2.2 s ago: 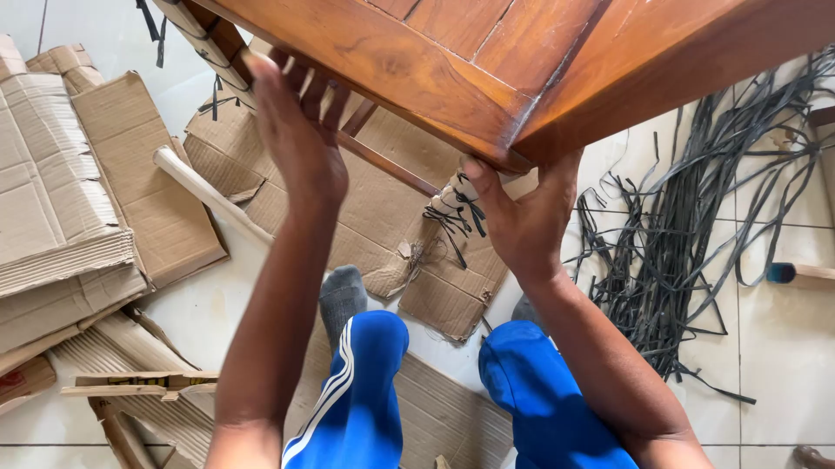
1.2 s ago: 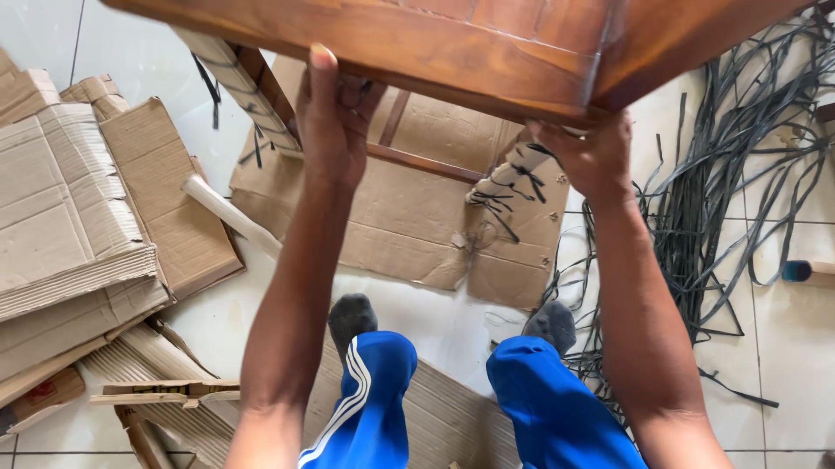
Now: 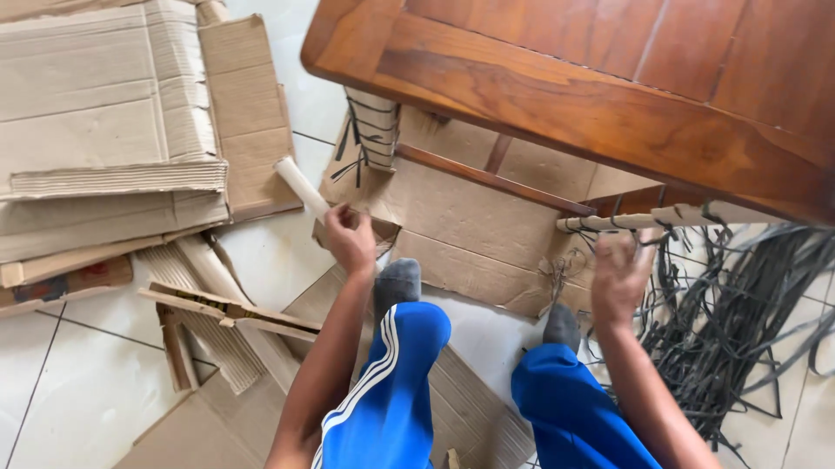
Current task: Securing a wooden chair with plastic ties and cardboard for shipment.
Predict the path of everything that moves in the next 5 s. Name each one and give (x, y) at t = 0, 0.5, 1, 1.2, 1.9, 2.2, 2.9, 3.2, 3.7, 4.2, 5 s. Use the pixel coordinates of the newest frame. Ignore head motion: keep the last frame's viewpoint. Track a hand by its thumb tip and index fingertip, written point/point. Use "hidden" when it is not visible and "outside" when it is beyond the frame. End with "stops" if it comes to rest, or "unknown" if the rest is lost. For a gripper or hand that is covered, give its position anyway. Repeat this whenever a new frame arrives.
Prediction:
folded cardboard strip: (326, 215) (316, 209) (456, 233) (479, 247) (500, 159) (501, 166) (495, 173) (500, 182) (495, 188) (510, 194) (510, 194)
black plastic tie: hidden hidden hidden hidden hidden hidden hidden hidden hidden (655, 301) (547, 244)
left hand: (365, 213)/(346, 203) (333, 216)/(317, 209) (430, 234)/(433, 231) (468, 240)/(472, 244) (470, 188)/(476, 186) (478, 180)/(484, 160) (462, 185)/(462, 167) (466, 193)/(462, 180) (458, 204)/(454, 186) (528, 248)/(524, 214) (558, 249)/(562, 246)
right hand: (599, 240)/(634, 226) (498, 268)/(501, 248) (496, 249)/(483, 256) (531, 229)/(488, 239) (543, 186)/(529, 165) (540, 184)/(530, 162) (532, 204)/(540, 184) (535, 210)/(544, 188) (569, 246)/(575, 221) (649, 305)/(655, 298) (547, 263)/(548, 251)

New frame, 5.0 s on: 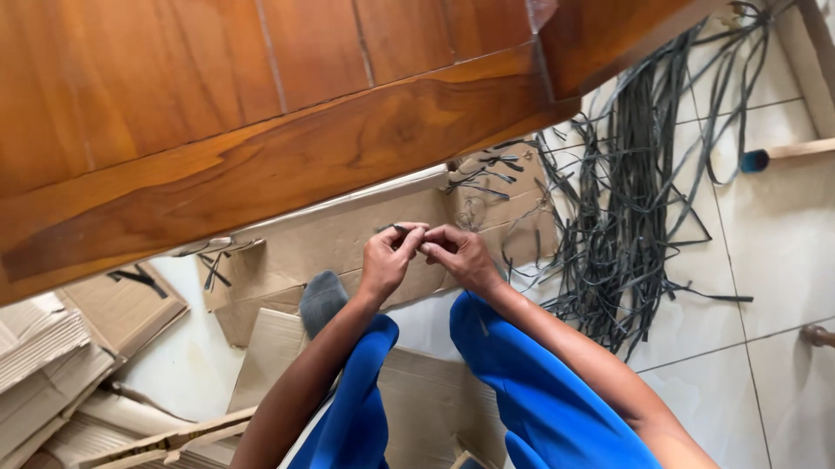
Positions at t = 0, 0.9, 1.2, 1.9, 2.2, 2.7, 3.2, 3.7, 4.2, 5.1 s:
black plastic tie: (415, 232) (432, 225) (438, 232) (430, 195) (427, 191) (425, 182) (427, 180) (425, 182) (437, 178) (437, 180)
left hand: (424, 233)/(428, 227) (411, 189)/(412, 179) (422, 179)/(421, 177) (423, 180)/(413, 168) (422, 186)/(425, 175) (422, 193)/(430, 190) (435, 187)/(424, 189) (426, 188)/(428, 183) (438, 185)/(437, 180) (411, 171)/(407, 174)
right hand: (425, 249)/(422, 236) (421, 193)/(423, 189) (424, 193)/(425, 186) (435, 200)/(438, 196) (431, 201)/(429, 191) (437, 191)/(433, 189) (436, 186)/(436, 179) (428, 192)/(428, 186) (443, 179)/(437, 182) (448, 196)/(448, 198)

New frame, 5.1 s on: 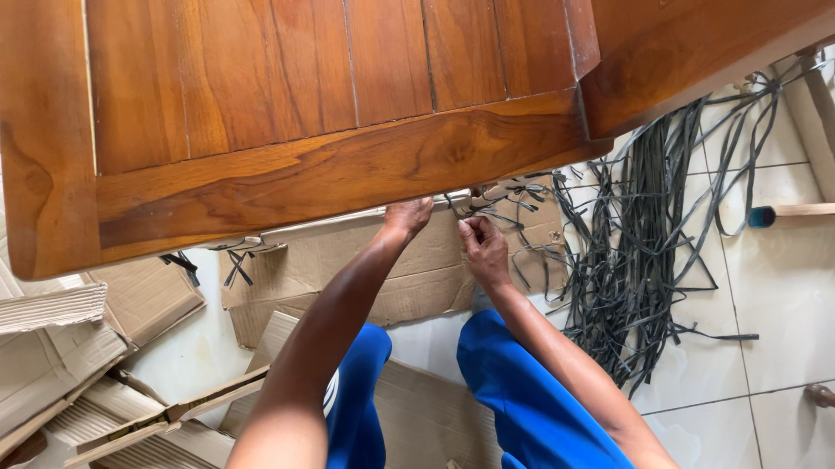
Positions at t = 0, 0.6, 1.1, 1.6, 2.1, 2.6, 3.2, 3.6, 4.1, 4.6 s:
left hand: (425, 196)/(422, 198) (425, 200)/(426, 197) (435, 206)/(433, 199) (440, 205)/(439, 201) (454, 203)/(427, 210) (453, 203)/(422, 212) (449, 205)/(422, 211) (443, 202)/(430, 208) (443, 199)/(440, 199) (444, 203)/(436, 201)
right hand: (462, 225)/(462, 226) (457, 226)/(456, 226) (442, 210)/(441, 199) (448, 201)/(445, 198) (445, 205)/(450, 207) stops

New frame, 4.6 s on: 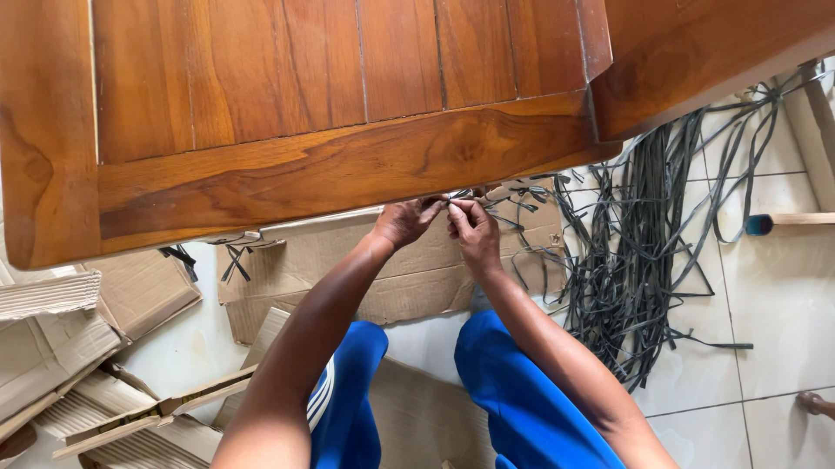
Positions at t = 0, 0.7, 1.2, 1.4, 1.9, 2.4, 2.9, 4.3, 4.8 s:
black plastic tie: (449, 198) (455, 213) (465, 228) (455, 211) stops
black plastic tie: hidden hidden hidden hidden (526, 241) (461, 258) (440, 262) (405, 255) (403, 254)
left hand: (449, 201)/(441, 199) (453, 202)/(435, 208) (472, 205)/(450, 206) (461, 212)/(442, 212) (452, 218)/(449, 201) (460, 254)/(457, 247) (431, 267)/(436, 264) (399, 199)/(390, 201) (399, 186)/(394, 188)
right hand: (453, 207)/(450, 202) (460, 232)/(461, 232) (472, 247)/(472, 246) (509, 250)/(509, 245) (523, 255)/(523, 242) (466, 275)/(459, 266) (446, 268)/(442, 258) (402, 223)/(400, 216) (398, 224)/(398, 216)

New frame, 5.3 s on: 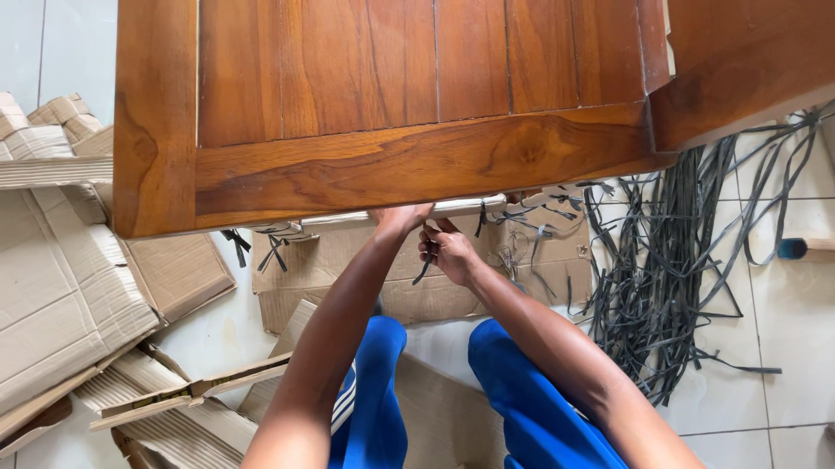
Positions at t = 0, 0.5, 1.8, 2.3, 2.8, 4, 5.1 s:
black plastic tie: (427, 258) (425, 227) (427, 210) (429, 216) (430, 220) (429, 211) (429, 211)
left hand: (426, 186)/(422, 192) (409, 200)/(409, 207) (427, 196)/(418, 215) (431, 200)/(412, 225) (436, 207)/(436, 208) (434, 210)/(422, 220) (398, 203)/(399, 207)
right hand: (424, 227)/(425, 219) (426, 241)/(417, 241) (431, 229)/(438, 209) (428, 230)/(424, 232) (441, 233)/(434, 222) (434, 213)/(433, 209) (439, 222)/(438, 222)

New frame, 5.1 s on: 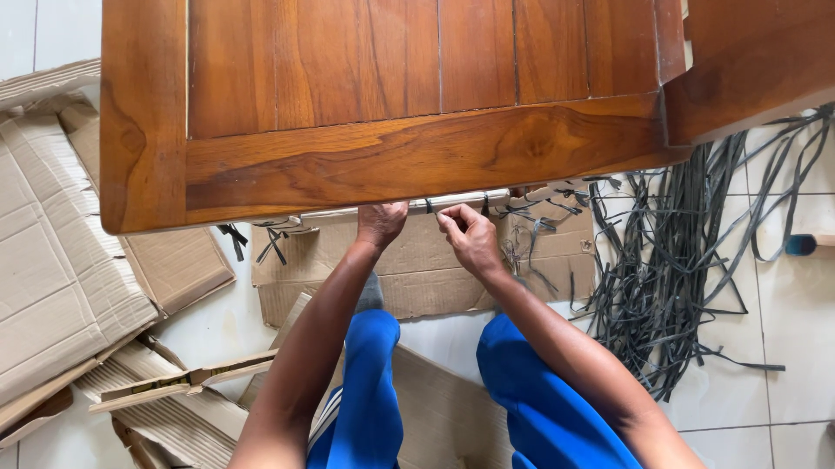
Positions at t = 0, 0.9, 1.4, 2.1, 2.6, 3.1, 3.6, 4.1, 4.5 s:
left hand: (399, 198)/(400, 202) (435, 196)/(413, 220) (435, 200)/(407, 224) (434, 204)/(415, 211) (429, 206)/(414, 204) (424, 205)/(417, 206) (423, 206)/(421, 204) (416, 197)/(411, 203) (416, 199)/(405, 201)
right hand: (440, 218)/(438, 218) (439, 202)/(435, 195) (430, 201)/(427, 199) (436, 198)/(437, 199) (429, 203)/(428, 198) (427, 209)/(423, 205) (429, 205)/(426, 198) (435, 221)/(432, 220) (434, 236)/(433, 236)

